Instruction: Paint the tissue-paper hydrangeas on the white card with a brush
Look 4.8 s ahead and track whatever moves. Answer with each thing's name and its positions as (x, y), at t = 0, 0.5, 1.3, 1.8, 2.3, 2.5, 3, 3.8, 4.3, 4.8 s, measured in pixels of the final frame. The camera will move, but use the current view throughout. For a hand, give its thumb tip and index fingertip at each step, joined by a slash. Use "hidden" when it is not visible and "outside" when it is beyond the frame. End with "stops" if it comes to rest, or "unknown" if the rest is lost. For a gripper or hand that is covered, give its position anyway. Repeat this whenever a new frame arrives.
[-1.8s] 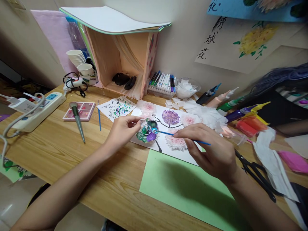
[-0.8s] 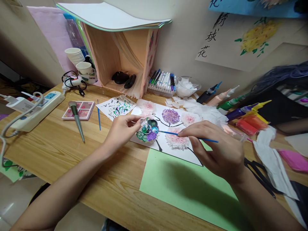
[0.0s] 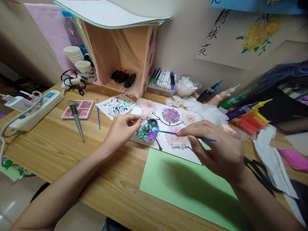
thin blue paintbrush: (185, 135) (189, 136) (183, 136) (185, 138) (181, 138) (183, 133) (181, 136) (178, 132) stops

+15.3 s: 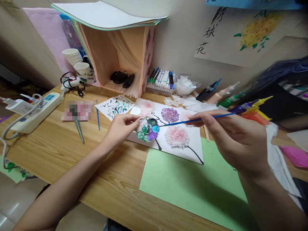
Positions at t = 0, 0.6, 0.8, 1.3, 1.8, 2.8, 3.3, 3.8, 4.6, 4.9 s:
flower-shaped paint palette: (147, 129) (147, 129) (147, 129) (148, 129) (148, 129) (148, 129) (150, 131) (155, 134) (157, 137) (157, 137)
thin blue paintbrush: (195, 120) (192, 124) (194, 124) (195, 125) (200, 120) (200, 117) (231, 119) (221, 132) (208, 128) (208, 128)
left hand: (143, 121)/(145, 119) (144, 121)/(145, 119) (144, 120)/(145, 118) (143, 121)/(145, 119) (145, 121)/(145, 121) (145, 121)/(145, 119) (147, 124)/(146, 122) (151, 126)/(150, 124) (153, 128)/(153, 127) (153, 128)/(152, 128)
right hand: (200, 120)/(191, 119) (198, 124)/(188, 123) (201, 124)/(192, 124) (204, 125)/(194, 125) (209, 119)/(199, 119) (209, 115)/(200, 114) (255, 118)/(242, 117) (236, 132)/(227, 132) (222, 125)/(214, 127) (222, 124)/(214, 126)

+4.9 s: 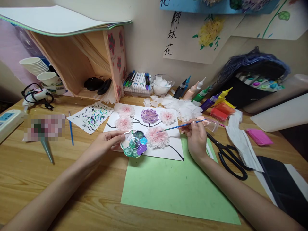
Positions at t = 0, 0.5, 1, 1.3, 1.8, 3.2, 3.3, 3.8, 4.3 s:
thin blue paintbrush: (182, 126) (182, 125) (185, 126) (188, 127) (187, 127) (182, 140) (180, 141) (178, 138) (189, 121)
right hand: (193, 121)/(188, 123) (192, 120)/(187, 123) (196, 121)/(192, 124) (199, 123)/(194, 125) (199, 123)/(195, 125) (187, 140)/(176, 142) (184, 140)/(173, 143) (182, 139)/(171, 140) (198, 117)/(187, 121)

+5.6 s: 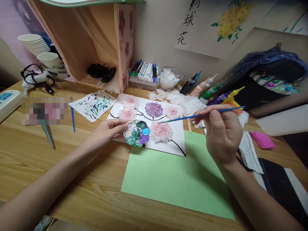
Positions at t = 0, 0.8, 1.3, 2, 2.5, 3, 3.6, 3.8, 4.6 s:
thin blue paintbrush: (202, 115) (209, 115) (193, 117) (193, 116) (194, 115) (193, 118) (195, 124) (185, 129) (186, 130)
right hand: (211, 111)/(199, 114) (216, 113)/(205, 112) (199, 114)/(191, 116) (200, 113)/(191, 115) (199, 113)/(191, 116) (199, 116)/(189, 118) (206, 122)/(195, 122) (191, 130)/(181, 128) (189, 134)/(179, 131)

